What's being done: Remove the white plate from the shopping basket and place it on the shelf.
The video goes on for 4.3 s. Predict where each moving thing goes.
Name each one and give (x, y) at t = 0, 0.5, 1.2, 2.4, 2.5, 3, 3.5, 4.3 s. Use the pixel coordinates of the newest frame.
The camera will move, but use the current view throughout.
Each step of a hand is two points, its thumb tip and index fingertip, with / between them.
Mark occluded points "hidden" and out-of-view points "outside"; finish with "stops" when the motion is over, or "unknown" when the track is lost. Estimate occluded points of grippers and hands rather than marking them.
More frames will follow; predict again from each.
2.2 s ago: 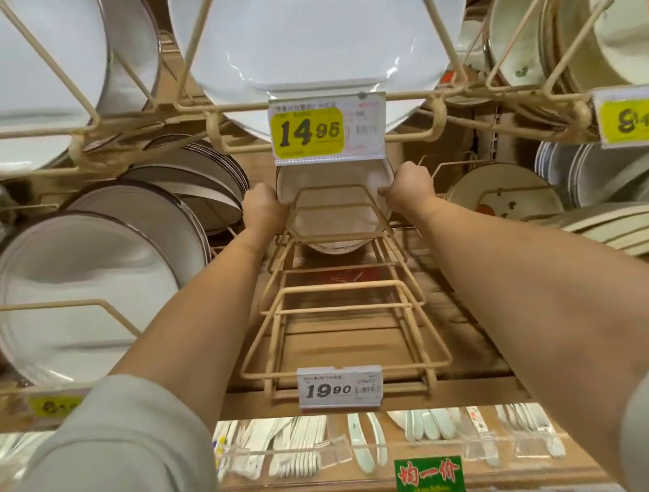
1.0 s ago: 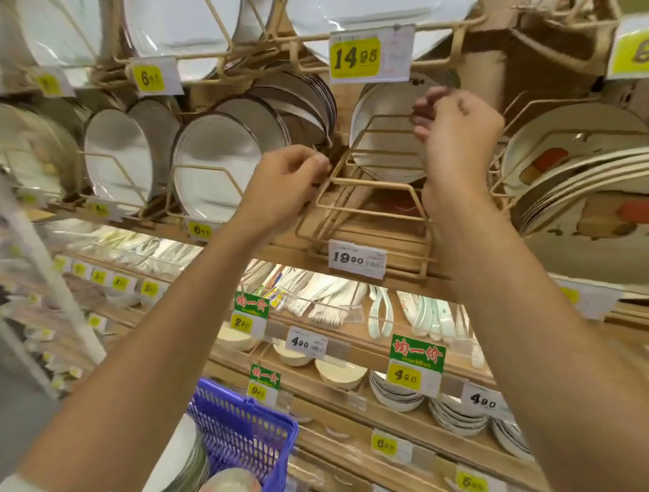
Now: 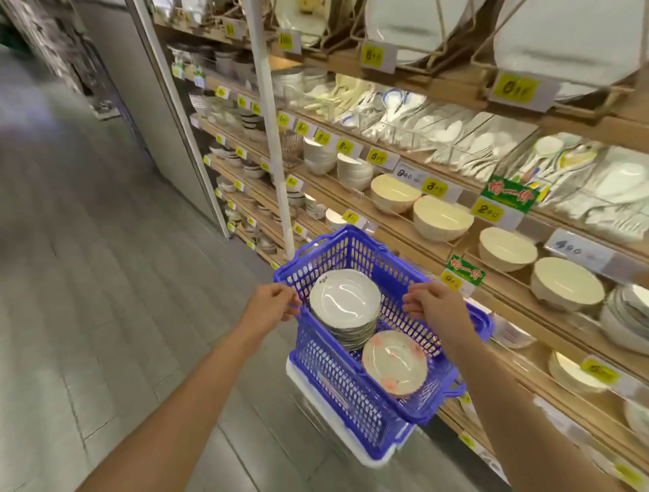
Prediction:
white plate with dark rim: (345, 298) (345, 298) (345, 309) (358, 287) (364, 285) (418, 351) outside outside
left hand: (288, 293)/(298, 299) (299, 275)/(303, 280) (329, 277)/(325, 279) (354, 244)/(354, 248) (364, 239)/(362, 246) (426, 282)/(423, 292) (639, 414)/(617, 416) outside
right hand: (418, 295)/(407, 292) (375, 312)/(371, 312) (374, 309)/(375, 315) (382, 277)/(379, 278) (388, 277)/(386, 279) (460, 358)/(465, 361) outside outside

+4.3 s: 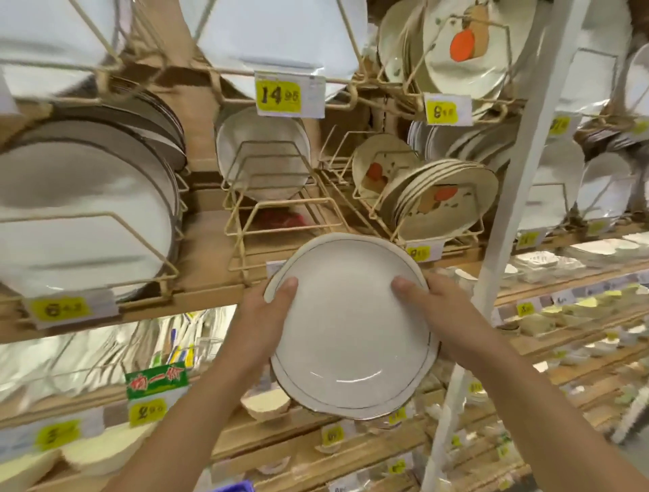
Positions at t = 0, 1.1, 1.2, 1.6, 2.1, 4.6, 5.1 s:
white plate with dark rim: (351, 326) (359, 257) (357, 243) (309, 171) (258, 154) hidden (252, 150)
left hand: (291, 274)/(300, 281) (337, 277)/(334, 251) (323, 278)/(322, 259) (304, 165)/(317, 129) (235, 162)/(232, 149) unknown
right hand: (398, 274)/(383, 282) (430, 225)/(410, 237) (428, 217)/(416, 230) (434, 166)/(420, 123) (337, 160)/(329, 130) unknown

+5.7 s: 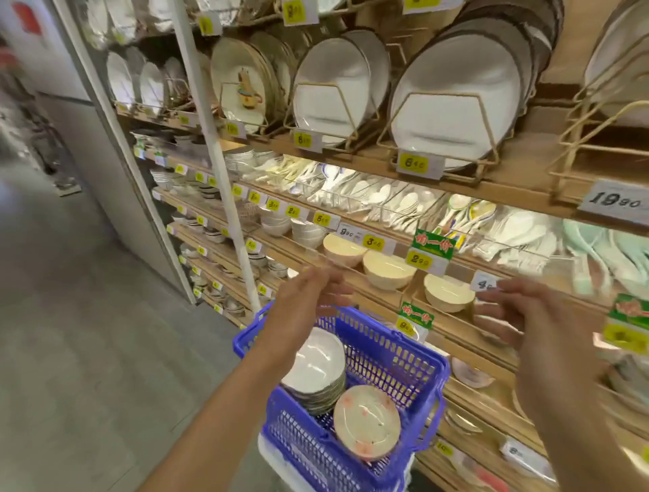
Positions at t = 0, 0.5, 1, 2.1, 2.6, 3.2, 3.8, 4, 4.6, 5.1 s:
white plate with dark rim: (312, 360) (312, 360) (312, 360) (307, 355) (313, 334) (359, 405) outside (602, 466) (644, 251) outside
left hand: (324, 273)/(347, 280) (243, 334)/(254, 342) (261, 326)/(269, 329) (298, 333)/(295, 329) (311, 307)/(313, 315) (353, 356)/(354, 364) (513, 430)/(507, 424) (551, 383)/(555, 388) (590, 204)/(571, 212) outside
right hand: (507, 304)/(494, 292) (353, 369)/(341, 368) (331, 373)/(325, 373) (324, 363)/(329, 371) (328, 337)/(340, 345) (388, 416)/(403, 435) outside outside outside outside

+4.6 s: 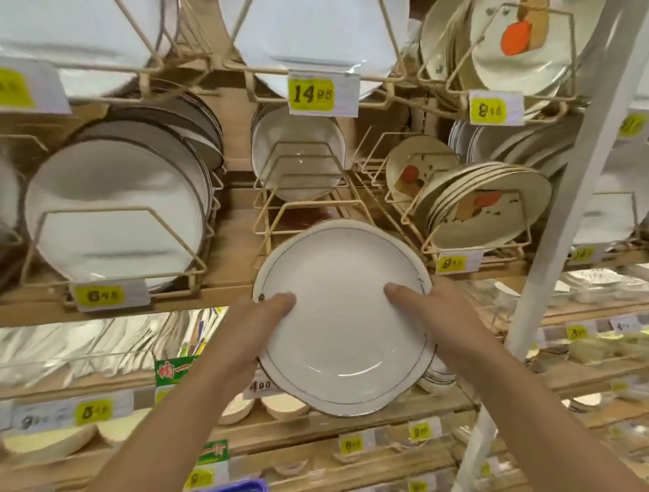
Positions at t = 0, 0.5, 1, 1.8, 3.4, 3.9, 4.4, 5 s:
white plate with dark rim: (345, 318) (354, 258) (398, 138) (296, 140) (298, 142) (299, 153) stops
left hand: (296, 293)/(288, 298) (353, 193)/(331, 204) (321, 139)/(348, 101) (254, 148)/(257, 133) (244, 121)/(247, 130) unknown
right hand: (388, 283)/(386, 283) (403, 218)/(403, 229) (493, 134)/(492, 98) (368, 147)/(352, 130) (349, 128)/(343, 138) (345, 131)/(345, 145) (361, 142)/(353, 148) (361, 330)/(348, 333)

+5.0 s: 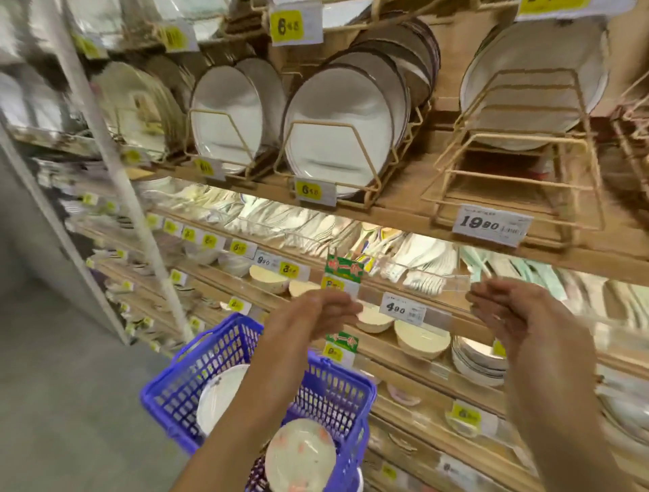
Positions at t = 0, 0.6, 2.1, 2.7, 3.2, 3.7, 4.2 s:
white plate with dark rim: (227, 400) (227, 400) (232, 405) (218, 380) (231, 417) outside outside
left hand: (321, 291)/(357, 298) (76, 486)/outside (221, 380)/(217, 383) (228, 338)/(232, 342) (250, 357)/(248, 372) (302, 490)/outside outside
right hand: (512, 291)/(490, 283) (266, 448)/(252, 447) (261, 415)/(272, 416) (251, 383)/(250, 384) (274, 428)/(276, 426) outside outside

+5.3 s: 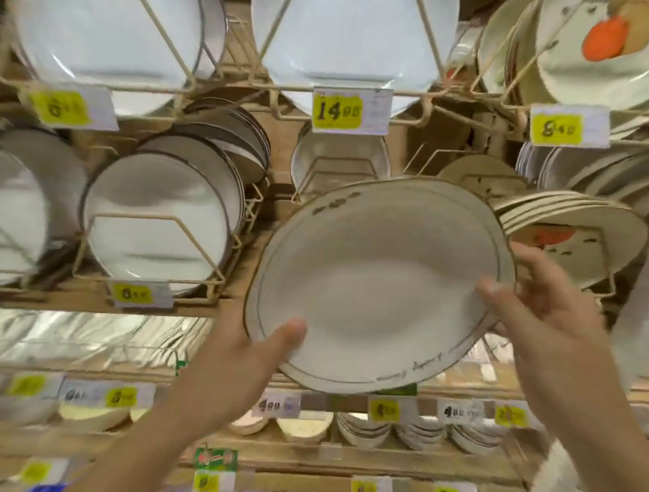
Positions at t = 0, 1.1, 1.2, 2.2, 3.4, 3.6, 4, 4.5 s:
white plate with dark rim: (379, 286) (327, 158) (334, 149) (346, 145) (348, 154) (350, 155) (345, 162) (337, 173)
left hand: (308, 312)/(294, 290) (288, 174)/(295, 141) (292, 164)/(298, 137) (304, 127)/(306, 131) (291, 146)/(301, 149) unknown
right hand: (477, 284)/(469, 249) (393, 157)/(383, 138) (401, 165)/(389, 139) (382, 135)/(380, 146) (403, 141)/(397, 151) (409, 155)/(404, 157) unknown

